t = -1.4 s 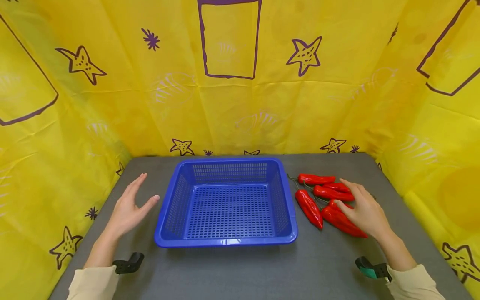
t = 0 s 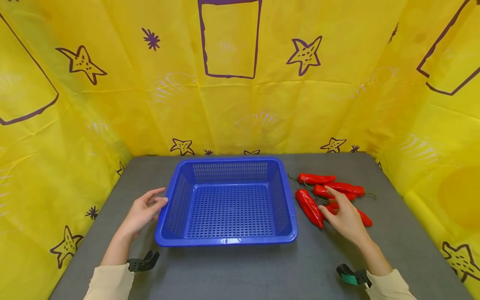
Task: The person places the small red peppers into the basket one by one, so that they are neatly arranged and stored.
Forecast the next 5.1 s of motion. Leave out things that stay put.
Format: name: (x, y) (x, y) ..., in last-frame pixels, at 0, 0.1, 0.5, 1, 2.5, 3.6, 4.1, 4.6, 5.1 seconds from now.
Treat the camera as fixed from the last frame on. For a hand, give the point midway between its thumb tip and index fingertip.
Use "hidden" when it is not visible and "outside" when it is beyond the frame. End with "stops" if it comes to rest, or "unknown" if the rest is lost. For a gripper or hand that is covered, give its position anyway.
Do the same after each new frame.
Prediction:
small red pepper: (309, 208) (309, 208) (309, 208) (309, 208) (306, 208) (305, 204) (308, 196) (309, 188) (303, 179)
right hand: (322, 200) (321, 199) (315, 199) (307, 200) (300, 198) (301, 192) (303, 185) (304, 175) (298, 166)

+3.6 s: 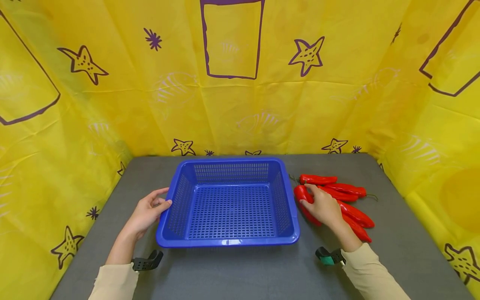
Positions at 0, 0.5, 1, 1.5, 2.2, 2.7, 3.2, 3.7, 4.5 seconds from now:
small red pepper: (307, 205) (309, 197) (311, 189) (305, 180) (282, 174) (261, 180) (246, 183) (235, 185) (226, 191)
right hand: (302, 193) (304, 186) (306, 176) (300, 167) (277, 161) (255, 167) (240, 171) (229, 173) (220, 180)

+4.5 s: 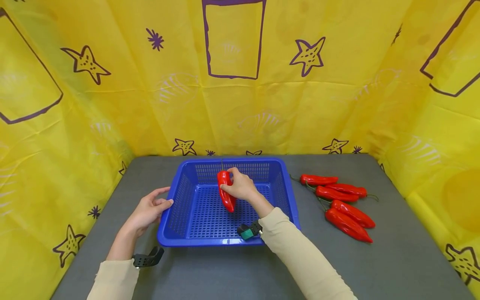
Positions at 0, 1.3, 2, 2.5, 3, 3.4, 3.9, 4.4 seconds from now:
small red pepper: (227, 191) (210, 204) (204, 208) (201, 209) (195, 210) stops
right hand: (221, 180) (206, 193) (201, 199) (197, 200) (193, 201) (194, 200) (197, 193) (201, 187)

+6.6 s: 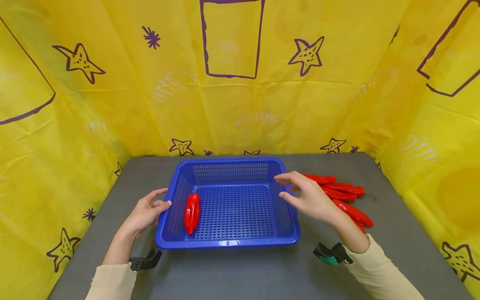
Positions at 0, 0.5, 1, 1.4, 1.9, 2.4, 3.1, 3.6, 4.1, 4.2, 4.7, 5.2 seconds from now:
small red pepper: (350, 224) (350, 224) (350, 224) (350, 224) (350, 224) (350, 224) (345, 225) (344, 225) (342, 218) (341, 216) (334, 211) (328, 204)
right hand: (276, 189) (300, 192) (327, 203) (335, 208) (340, 213) (340, 217) (342, 223) (341, 223) (338, 216) (336, 214) (330, 207) (324, 195)

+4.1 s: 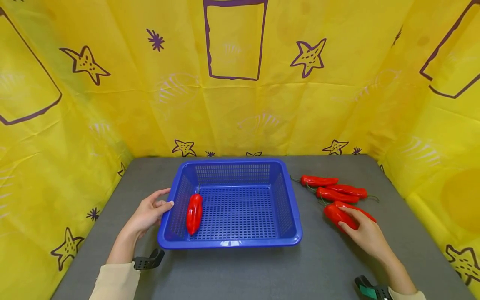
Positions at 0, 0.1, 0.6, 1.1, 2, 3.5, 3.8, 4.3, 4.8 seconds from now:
small red pepper: (343, 220) (343, 218) (336, 212) (329, 206) (316, 193) (281, 172) (272, 172) (257, 176) (242, 179)
right hand: (340, 218) (338, 216) (332, 208) (326, 197) (313, 181) (277, 160) (268, 161) (252, 164) (237, 167)

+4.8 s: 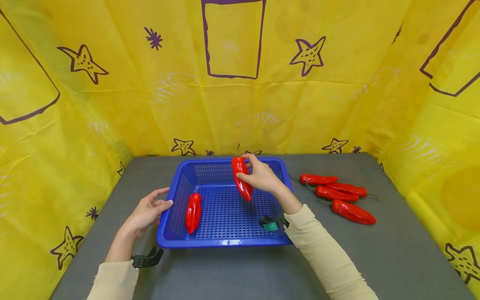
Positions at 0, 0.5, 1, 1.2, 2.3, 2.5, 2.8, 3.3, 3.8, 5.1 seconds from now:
small red pepper: (241, 178) (229, 183) (221, 190) (219, 193) (212, 206) (211, 209) (211, 210) (208, 211) stops
right hand: (237, 166) (224, 171) (215, 180) (214, 183) (209, 197) (208, 199) (207, 200) (206, 202) (205, 202) (213, 187)

